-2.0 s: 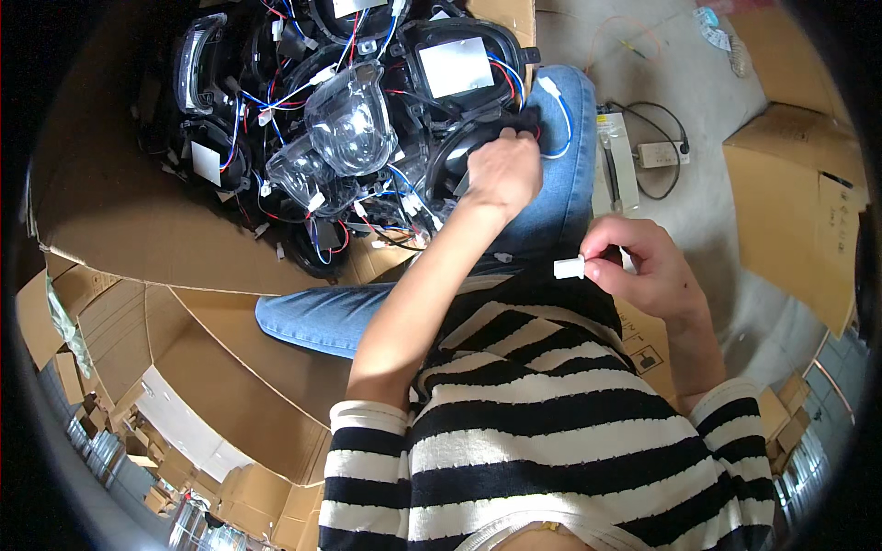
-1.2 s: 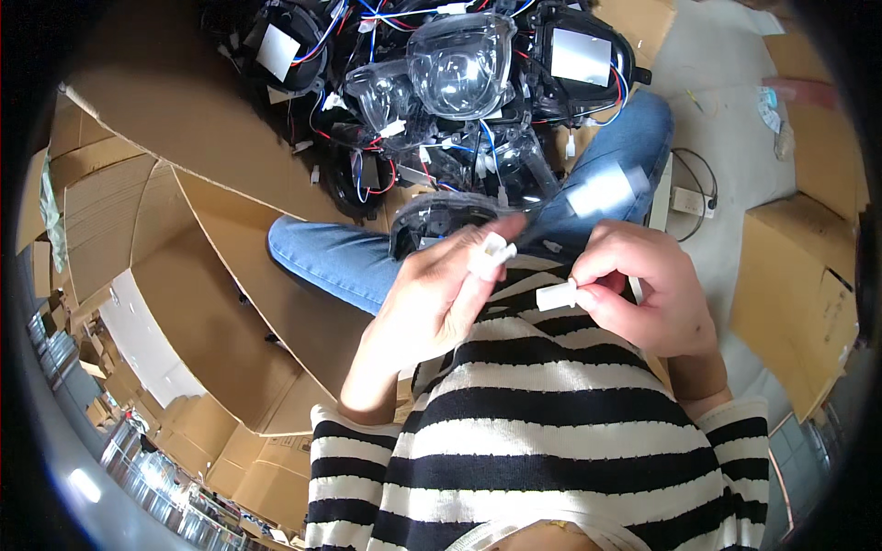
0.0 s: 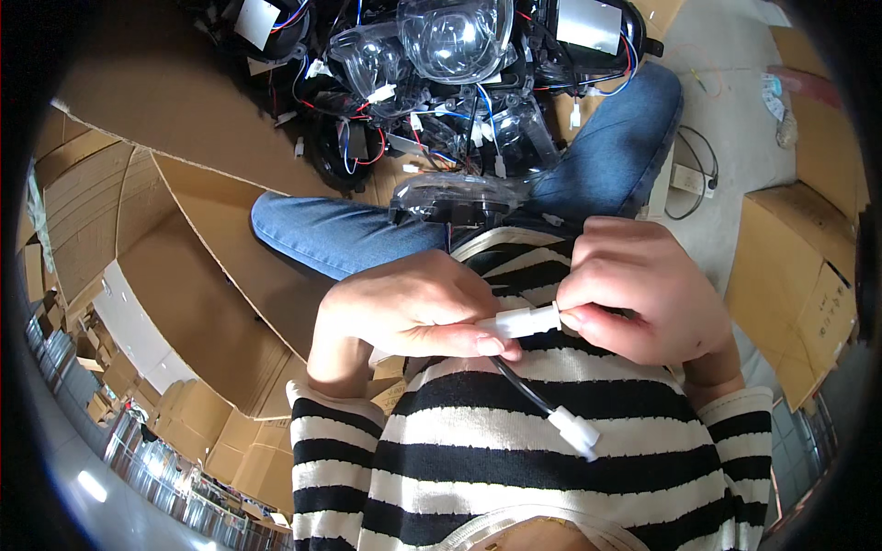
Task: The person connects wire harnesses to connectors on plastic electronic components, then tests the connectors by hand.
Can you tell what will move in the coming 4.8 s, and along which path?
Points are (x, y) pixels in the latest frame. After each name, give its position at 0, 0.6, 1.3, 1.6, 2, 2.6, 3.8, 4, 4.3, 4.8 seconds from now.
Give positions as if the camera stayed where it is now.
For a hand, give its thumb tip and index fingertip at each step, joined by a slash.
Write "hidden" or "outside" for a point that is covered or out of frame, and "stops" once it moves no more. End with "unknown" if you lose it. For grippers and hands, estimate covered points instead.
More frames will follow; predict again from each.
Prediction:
white test plug with cable: (540, 318) (626, 282) (583, 283) (699, 333) (754, 350) (711, 382) (655, 315) (741, 406) (732, 398) (706, 378)
black headlamp with clear lens and wires: (458, 200) (450, 196) (430, 205) (370, 240) (198, 273) hidden hidden hidden hidden hidden
black headlamp with clear lens and wires: hidden hidden hidden hidden (466, 143) (466, 143) (432, 149) (444, 154) (448, 180) (414, 160)
left hand: (492, 358)/(514, 360) (467, 272)/(483, 246) (460, 308)/(473, 294) (185, 390)/(192, 360) (153, 329)/(159, 324) (450, 200)/(455, 174) (440, 183)/(433, 182) (443, 191)/(429, 195) (432, 208)/(434, 199) (329, 152)/(300, 140)
right hand: (574, 298)/(578, 301) (643, 278)/(643, 278) (611, 279)/(610, 272) (681, 308)/(679, 306) (790, 405)/(791, 432) (767, 461)/(760, 482) (716, 419)/(714, 422) (733, 393)/(710, 404) (735, 386)/(704, 394) (707, 365)/(677, 376)

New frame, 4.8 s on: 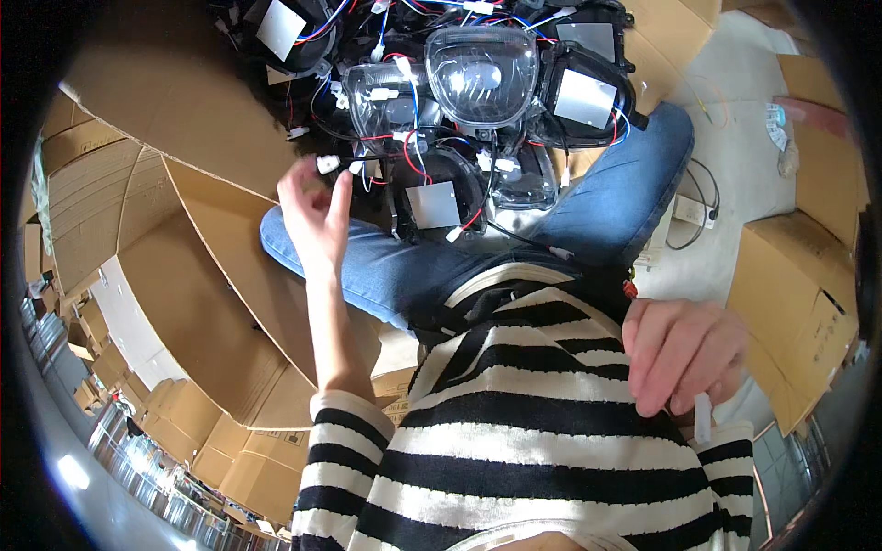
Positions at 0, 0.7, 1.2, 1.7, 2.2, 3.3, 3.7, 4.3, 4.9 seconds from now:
white test plug with cable: (703, 416) (527, 313) (528, 314) (520, 266) (555, 296) (572, 307) (559, 305) (573, 335) (579, 322)
black headlamp with clear lens and wires: (436, 197) (410, 199) (392, 207) (402, 227) (407, 215) (478, 226) (467, 223) (189, 323) hidden
left hand: (343, 176)/(313, 161) (427, 213)/(447, 192) (458, 257)/(461, 217) (460, 269)/(459, 224) (444, 268)/(449, 234) (443, 304)/(456, 294) (455, 323)/(464, 309) (142, 394)/(142, 386) (472, 241)/(480, 222)
right hand: (704, 405)/(677, 414) (547, 311)/(544, 307) (549, 313)/(549, 308) (550, 271)/(555, 271) (589, 293)/(580, 287) (603, 300)/(607, 300) (584, 298)/(595, 295) (600, 328)/(602, 327) (604, 320)/(607, 315)

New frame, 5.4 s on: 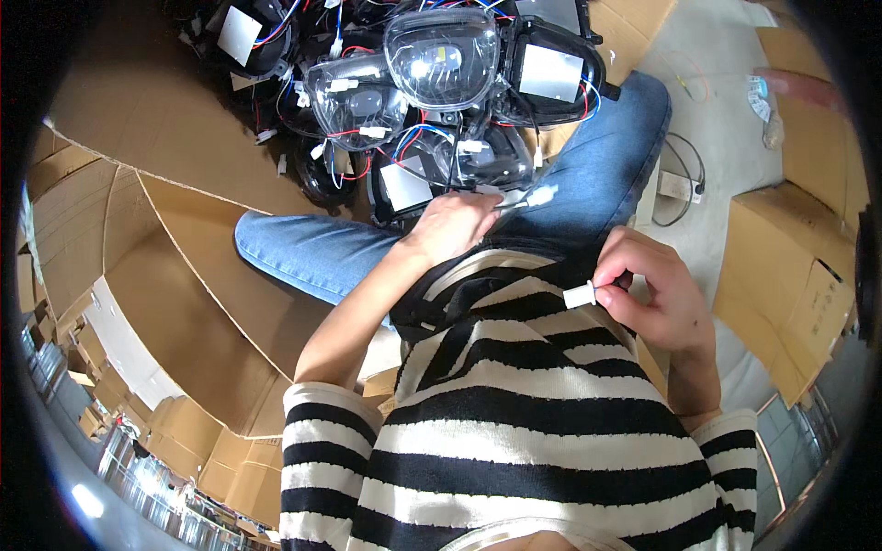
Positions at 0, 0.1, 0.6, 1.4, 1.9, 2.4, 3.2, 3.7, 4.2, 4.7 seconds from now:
white test plug with cable: (579, 296) (571, 290) (545, 298) (554, 277) (536, 293) (576, 327) (550, 326) (570, 320) (541, 307) (519, 315)
black headlamp with clear lens and wires: (489, 156) (492, 153) (410, 196) (457, 199) (438, 228) (413, 227) (381, 237) (184, 362) (206, 304) (206, 304)
left hand: (494, 217)/(496, 200) (505, 218)/(508, 196) (473, 254)/(494, 222) (466, 294)/(476, 275) (482, 304)/(504, 275) (456, 309)/(470, 290) (462, 329)/(465, 317) (124, 466)/(114, 462) (301, 241)/(293, 229) (419, 156)/(408, 154)
right hand: (602, 293)/(604, 287) (597, 289)/(599, 283) (568, 298)/(575, 291) (590, 274)/(594, 268) (562, 292)/(574, 287) (600, 323)/(608, 313) (566, 321)/(577, 315) (595, 314)/(602, 312) (566, 303)/(575, 300) (543, 312)/(550, 307)

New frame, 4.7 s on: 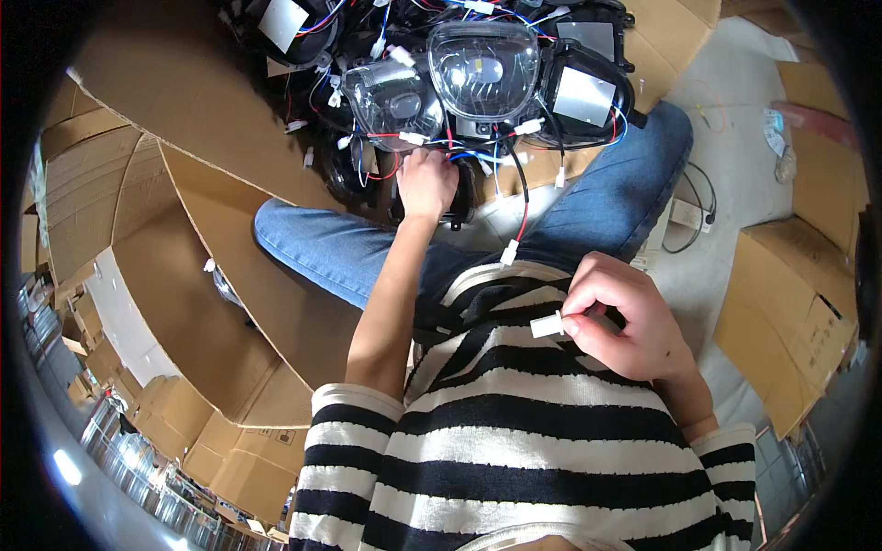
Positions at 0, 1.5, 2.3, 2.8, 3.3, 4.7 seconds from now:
white test plug with cable: (547, 325) (533, 292) (617, 307) (595, 305) (587, 310) (602, 283)
black headlamp with clear lens and wires: (438, 193) (450, 221) (473, 213) (455, 216) (434, 226) (263, 323)
left hand: (450, 162)/(439, 159) (481, 300)/(501, 234) (458, 298)/(474, 281) (456, 308)/(474, 283) (445, 335)/(451, 306) (500, 191)/(507, 188)
right hand: (569, 323)/(576, 320) (565, 291)/(575, 291) (638, 306)/(644, 301) (625, 302)/(628, 300) (606, 305)/(617, 303) (621, 284)/(626, 281)

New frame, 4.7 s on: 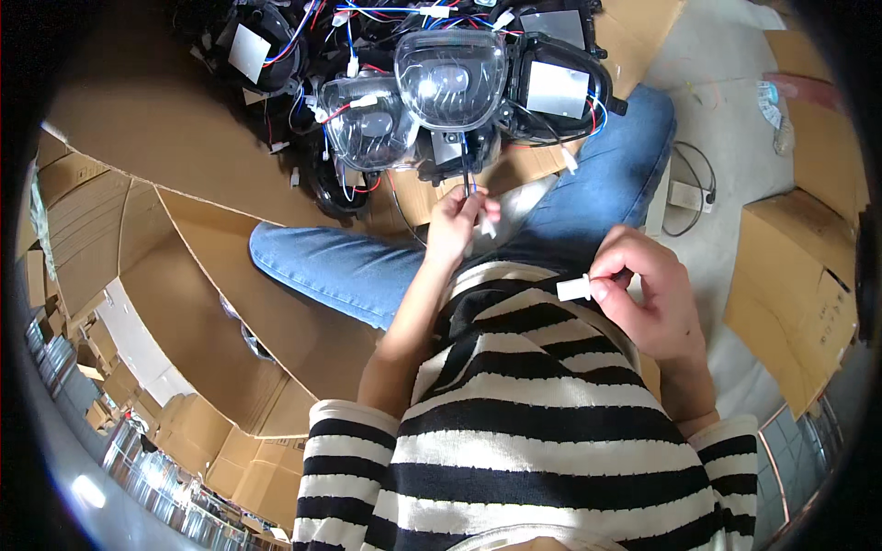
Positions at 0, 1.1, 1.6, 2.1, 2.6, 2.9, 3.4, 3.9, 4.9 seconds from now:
white test plug with cable: (573, 288) (541, 342) (519, 346) (516, 319) (578, 331) (544, 346) (518, 292) (559, 307) (549, 310)
black headlamp with clear lens and wires: (451, 79) (453, 186) (426, 242) (455, 224) (422, 227) (427, 214) (406, 218) (188, 354) hidden
black headlamp with clear lens and wires: (458, 149) (458, 149) (458, 149) (458, 149) (458, 149) (458, 149) (458, 149) (458, 149) (481, 143)
left hand: (480, 194)/(487, 190) (465, 338)/(487, 319) (458, 372)/(470, 353) (480, 341)/(487, 336) (445, 325)/(462, 306) (450, 318)/(463, 298) (448, 310)/(461, 286) (130, 453)/(122, 454) (472, 162)/(467, 151)
right hand: (594, 286)/(600, 284) (568, 336)/(571, 330) (549, 338)/(556, 332) (546, 314)/(556, 314) (600, 321)/(607, 318) (568, 342)/(574, 333) (547, 287)/(554, 288) (585, 303)/(587, 297) (574, 305)/(576, 300)

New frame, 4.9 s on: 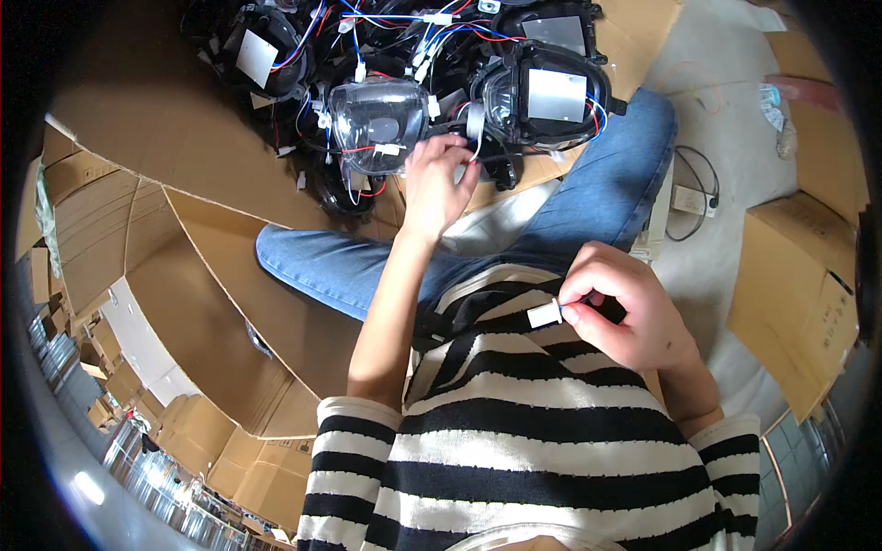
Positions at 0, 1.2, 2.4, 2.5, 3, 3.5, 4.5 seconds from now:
white test plug with cable: (546, 314) (533, 303) (550, 295) (546, 301) (553, 328) (544, 301) (554, 304)
black headlamp with clear lens and wires: (478, 149) (384, 231) (393, 227) (393, 240) (433, 247) (425, 261) (207, 299)
left hand: (473, 167)/(468, 157) (453, 271)/(454, 287) (452, 257)/(449, 259) (453, 264)/(454, 266) (480, 337)/(461, 335) (478, 366)/(441, 370) (158, 355)/(173, 340)
right hand: (571, 309)/(573, 304) (557, 292)/(557, 288) (585, 291)/(586, 289) (582, 297)/(584, 294) (589, 310)/(585, 308) (573, 287)/(581, 289) (580, 297)/(580, 295)

